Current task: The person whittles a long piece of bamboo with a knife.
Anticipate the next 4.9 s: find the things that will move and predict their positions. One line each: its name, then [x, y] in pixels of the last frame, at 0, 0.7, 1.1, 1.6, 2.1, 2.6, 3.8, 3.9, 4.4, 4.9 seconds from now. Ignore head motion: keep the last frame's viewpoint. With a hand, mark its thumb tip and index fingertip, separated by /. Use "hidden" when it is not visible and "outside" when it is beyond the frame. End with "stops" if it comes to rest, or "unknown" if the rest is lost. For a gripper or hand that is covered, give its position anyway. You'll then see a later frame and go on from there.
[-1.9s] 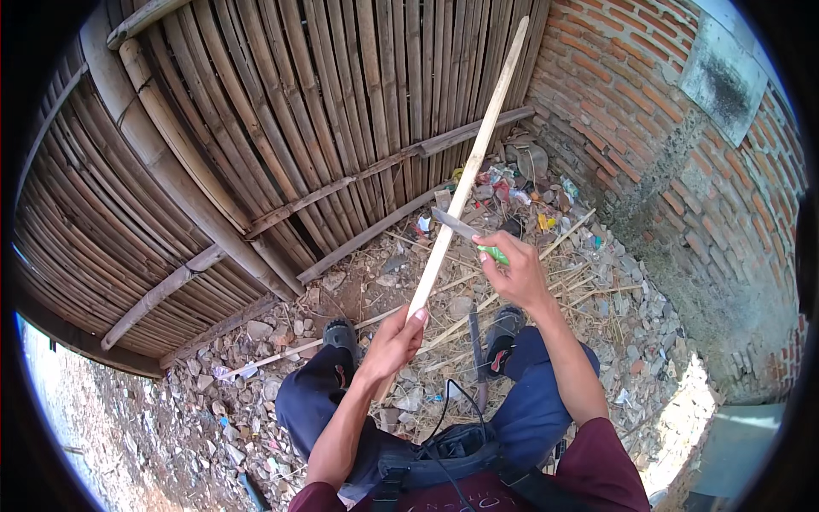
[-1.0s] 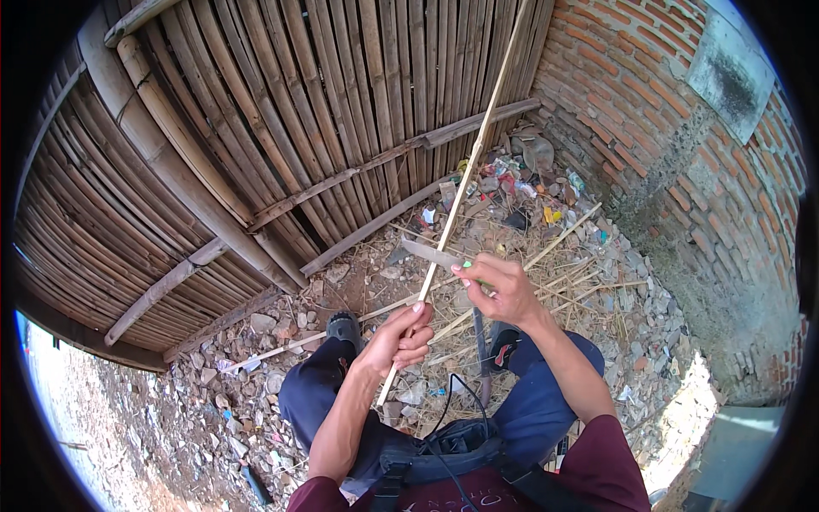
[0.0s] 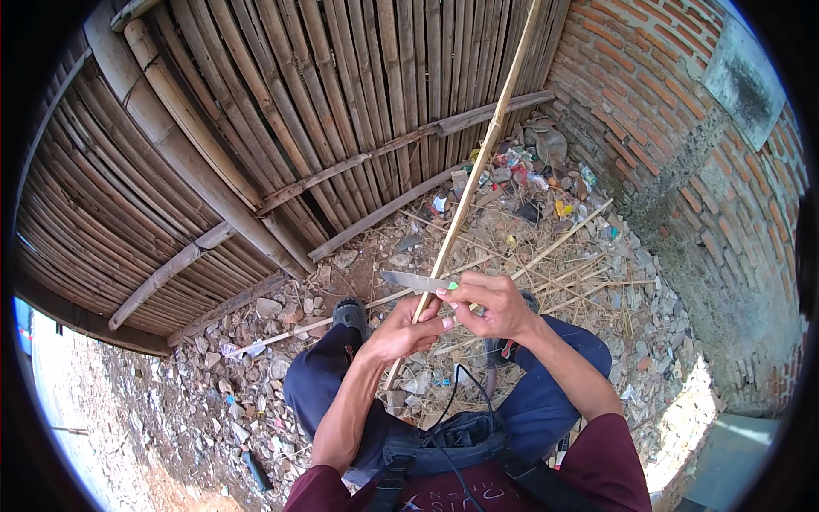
long bamboo strip: [472, 187] [487, 185] [515, 161] [540, 166] [547, 159] [529, 157] [458, 156] [457, 154] [479, 135] [522, 152]
green-handled knife: [433, 284] [475, 241] [498, 226] [530, 204] [537, 185] [507, 204] [430, 244] [431, 244] [438, 241] [392, 238]
left hand: [454, 322]/[421, 318] [456, 320]/[425, 324] [456, 324]/[423, 331] [452, 336]/[419, 338] [459, 321]/[430, 331] [456, 313]/[432, 325] [445, 293]/[434, 280] [440, 286]/[433, 277] [450, 292]/[445, 285] [405, 274]/[411, 264]
right hand: [458, 303]/[442, 294] [496, 260]/[489, 251] [512, 249]/[503, 238] [546, 233]/[537, 216] [547, 223]/[543, 203] [519, 230]/[519, 218] [435, 276]/[442, 260] [441, 271]/[445, 257] [459, 233]/[431, 238] [507, 204]/[492, 210]

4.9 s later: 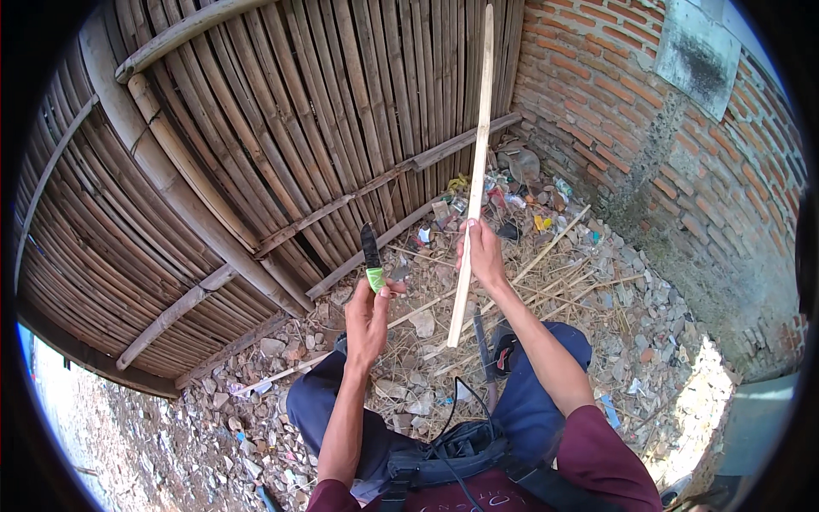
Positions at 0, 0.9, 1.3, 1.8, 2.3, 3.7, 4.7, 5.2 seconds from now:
long bamboo strip: [479, 173] [465, 231] [439, 233] [426, 232] [433, 231] [404, 263] [401, 271] [409, 272]
green-handled knife: [372, 260] [481, 310] [476, 314] [474, 326] [472, 325] [445, 305] [427, 296] [434, 297]
left hand: [386, 288]/[391, 281] [470, 321]/[458, 315] [457, 320]/[449, 315] [460, 318]/[445, 319] [452, 320]/[442, 320] [430, 312]/[423, 312] [415, 301]/[410, 299] [417, 301]/[411, 302]
right hand: [472, 220]/[460, 228] [528, 338]/[524, 324] [513, 331]/[513, 317] [502, 330]/[501, 314] [505, 333]/[504, 311] [483, 359]/[480, 358] [472, 373]/[468, 370] [479, 376]/[471, 374]

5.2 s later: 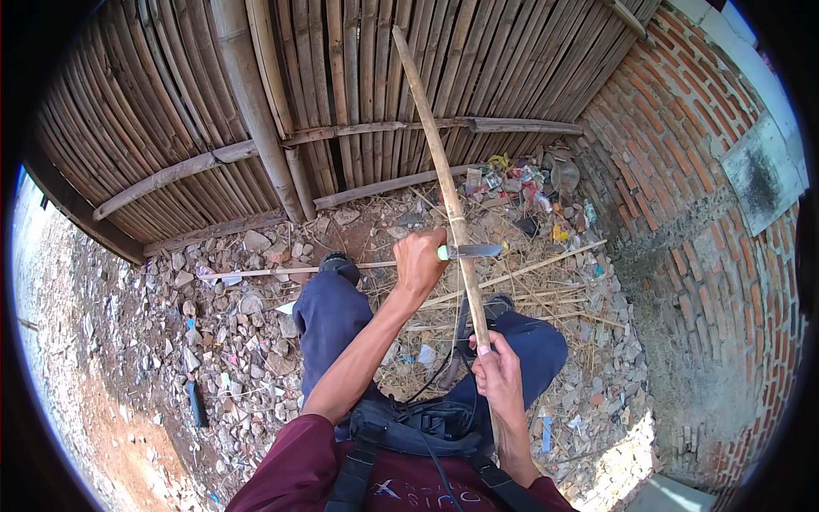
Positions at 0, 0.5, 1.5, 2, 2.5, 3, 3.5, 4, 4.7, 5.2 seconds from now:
long bamboo strip: [454, 215] [458, 215] [450, 215] [438, 220] [427, 209] [427, 214] [436, 230] [449, 248] [449, 240] [429, 290]
green-handled knife: [462, 251] [464, 250] [445, 229] [436, 235] [419, 220] [423, 217] [428, 217] [394, 182] [385, 171] [303, 136]
left hand: [443, 248]/[438, 247] [442, 242]/[438, 243] [423, 227]/[421, 226] [444, 240]/[439, 230] [444, 233]/[443, 240] [411, 222]/[408, 221] [403, 214]/[400, 215] [391, 190]/[386, 189] [372, 169]/[369, 170] [307, 147]/[306, 149]
right hand: [482, 344]/[471, 340] [480, 344]/[472, 340] [475, 352]/[464, 347] [469, 357]/[463, 352] [459, 341]/[463, 330] [458, 345]/[455, 339] [468, 352]/[460, 356] [495, 388]/[487, 385] [499, 383]/[496, 383] [516, 416]/[515, 415]

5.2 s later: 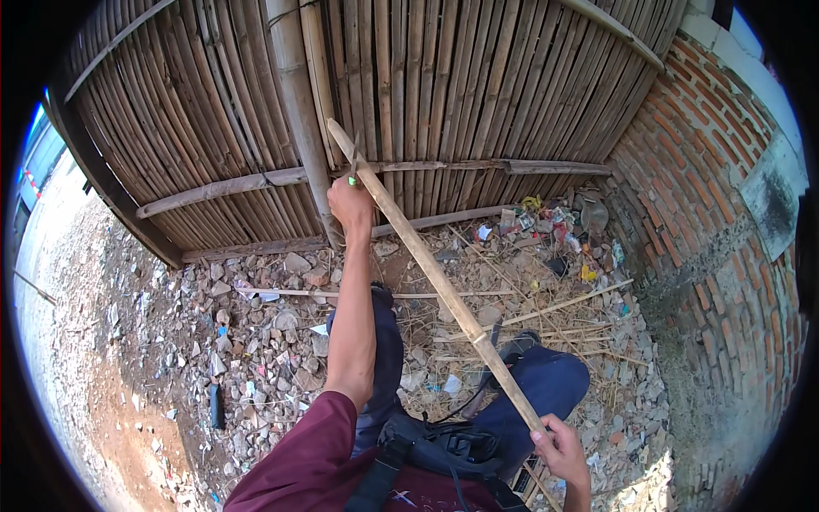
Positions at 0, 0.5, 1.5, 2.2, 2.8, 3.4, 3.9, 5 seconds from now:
long bamboo strip: [461, 314] [519, 286] [503, 265] [502, 251] [514, 251] [497, 250] [504, 240] [492, 224]
green-handled knife: [353, 168] [369, 198] [502, 311] [493, 292] [507, 287] [504, 291] [509, 270] [498, 258]
left hand: [357, 178]/[355, 179] [389, 202]/[376, 218] [486, 307]/[485, 303] [474, 276]/[473, 278] [492, 288]/[489, 285] [486, 283]/[484, 278] [486, 255]/[483, 256] [474, 218]/[468, 237]
right hand: [533, 434]/[533, 434] [560, 429]/[558, 424] [532, 384]/[511, 389] [518, 390]/[524, 382] [530, 383]/[526, 383] [519, 383]/[524, 377] [515, 377]/[523, 371] [499, 378]/[506, 371]

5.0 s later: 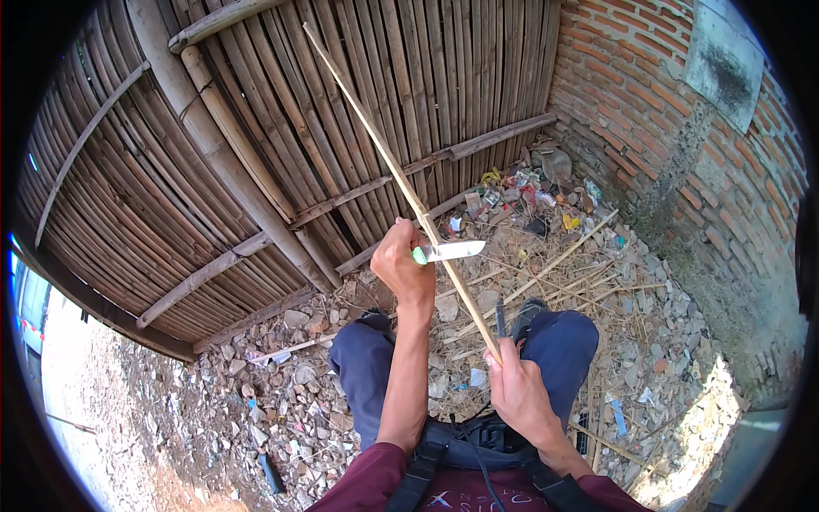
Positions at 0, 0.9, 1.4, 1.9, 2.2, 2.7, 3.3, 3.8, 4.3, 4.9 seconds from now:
long bamboo strip: [426, 223] [425, 234] [429, 227] [412, 280] [439, 243] [429, 239] [424, 281] [422, 257] [430, 246] [426, 252]
green-handled knife: [443, 252] [421, 261] [441, 268] [328, 220] [391, 259] [427, 264] [344, 229] [410, 279] [420, 267] [427, 269]
left hand: [407, 224]/[407, 244] [402, 259]/[396, 262] [424, 264]/[417, 267] [333, 228]/[334, 231] [384, 257]/[380, 261] [414, 270]/[411, 263] [345, 239]/[347, 244] [405, 280]/[406, 274] [412, 268]/[412, 270] [421, 268]/[415, 271]
right hand: [488, 364]/[493, 354] [503, 364]/[504, 355] [500, 365]/[499, 355] [499, 396]/[500, 388] [516, 369]/[515, 362] [512, 367]/[515, 338] [523, 394]/[517, 359] [520, 375]/[513, 338] stops

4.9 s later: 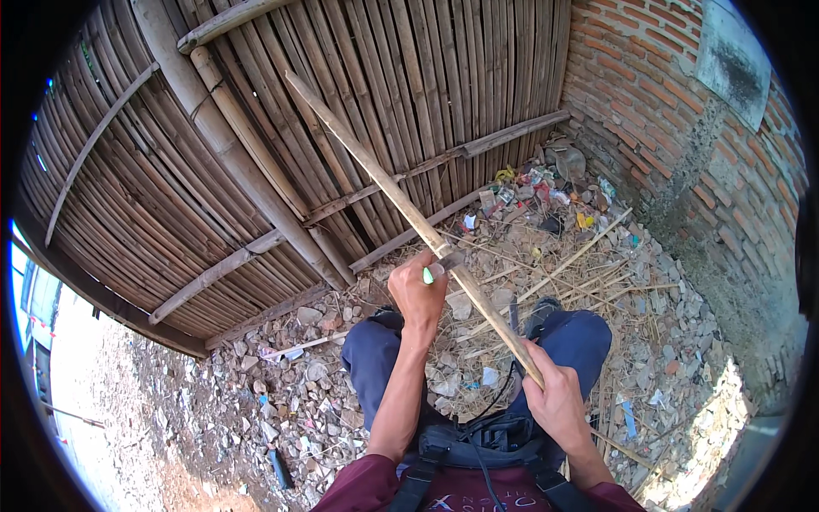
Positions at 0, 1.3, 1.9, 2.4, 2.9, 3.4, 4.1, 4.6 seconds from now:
long bamboo strip: [442, 250] [441, 284] [478, 288] [463, 260] [459, 250] [465, 244] [436, 285] [434, 261]
green-handled knife: [442, 266] [343, 209] [281, 220] [428, 269] [457, 274] [459, 266] [369, 216] [404, 246]
left hand: [436, 266]/[430, 268] [345, 221]/[345, 218] [289, 221]/[286, 233] [427, 266]/[423, 271] [445, 277]/[445, 276] [440, 263]/[436, 264] [362, 229]/[364, 229] [398, 246]/[395, 247]
right hand: [532, 374]/[525, 337] [536, 402]/[530, 368] [585, 413]/[575, 387] [541, 381]/[529, 357] [531, 373]/[518, 351] [537, 375]/[528, 355] [521, 396]/[517, 376] [521, 381]/[514, 364]

